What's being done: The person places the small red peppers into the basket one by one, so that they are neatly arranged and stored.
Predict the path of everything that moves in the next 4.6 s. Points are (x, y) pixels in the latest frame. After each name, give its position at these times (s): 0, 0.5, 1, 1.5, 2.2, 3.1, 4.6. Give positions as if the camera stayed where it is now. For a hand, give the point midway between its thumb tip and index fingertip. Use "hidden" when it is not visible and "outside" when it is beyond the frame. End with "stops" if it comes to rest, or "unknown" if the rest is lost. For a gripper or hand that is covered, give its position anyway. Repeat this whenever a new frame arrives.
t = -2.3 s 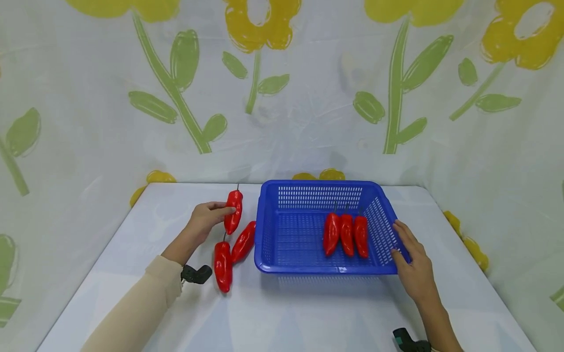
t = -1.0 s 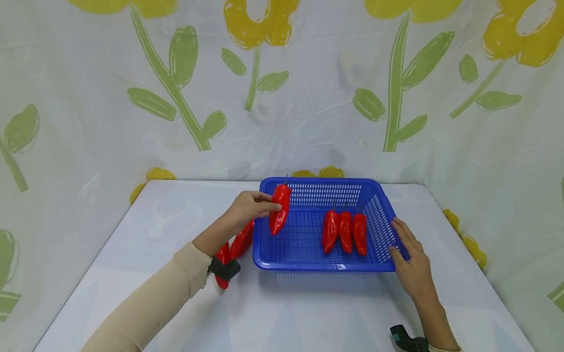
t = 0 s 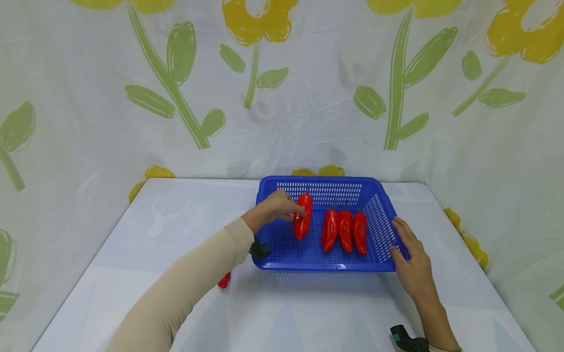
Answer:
small red pepper: (303, 216) (310, 226) (314, 231) stops
small red pepper: (224, 279) (224, 279) (224, 279) (224, 279) (224, 279) (220, 265) (261, 218)
left hand: (300, 214) (304, 219) (309, 222) (310, 215) (268, 194) (215, 258) (257, 208)

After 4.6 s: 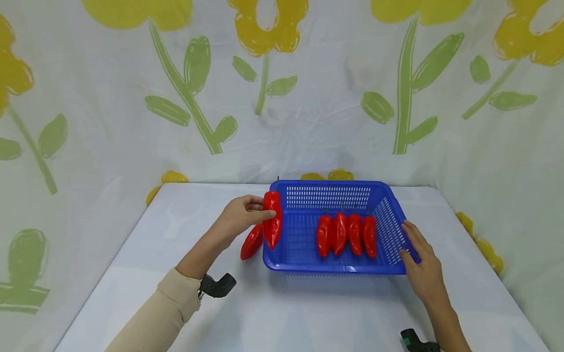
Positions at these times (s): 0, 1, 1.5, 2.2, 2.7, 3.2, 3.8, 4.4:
small red pepper: (272, 219) (304, 223) (307, 227) (310, 236) stops
left hand: (267, 211) (301, 218) (303, 222) (308, 225) (307, 209) (270, 194) (249, 222) (251, 234)

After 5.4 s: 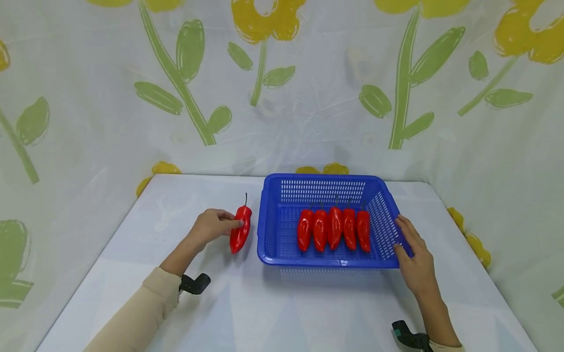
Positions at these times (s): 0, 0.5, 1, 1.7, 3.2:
small red pepper: (241, 229) (241, 219) (252, 212) (287, 208) (295, 226)
left hand: (234, 224) (234, 213) (243, 205) (282, 204) (290, 218)

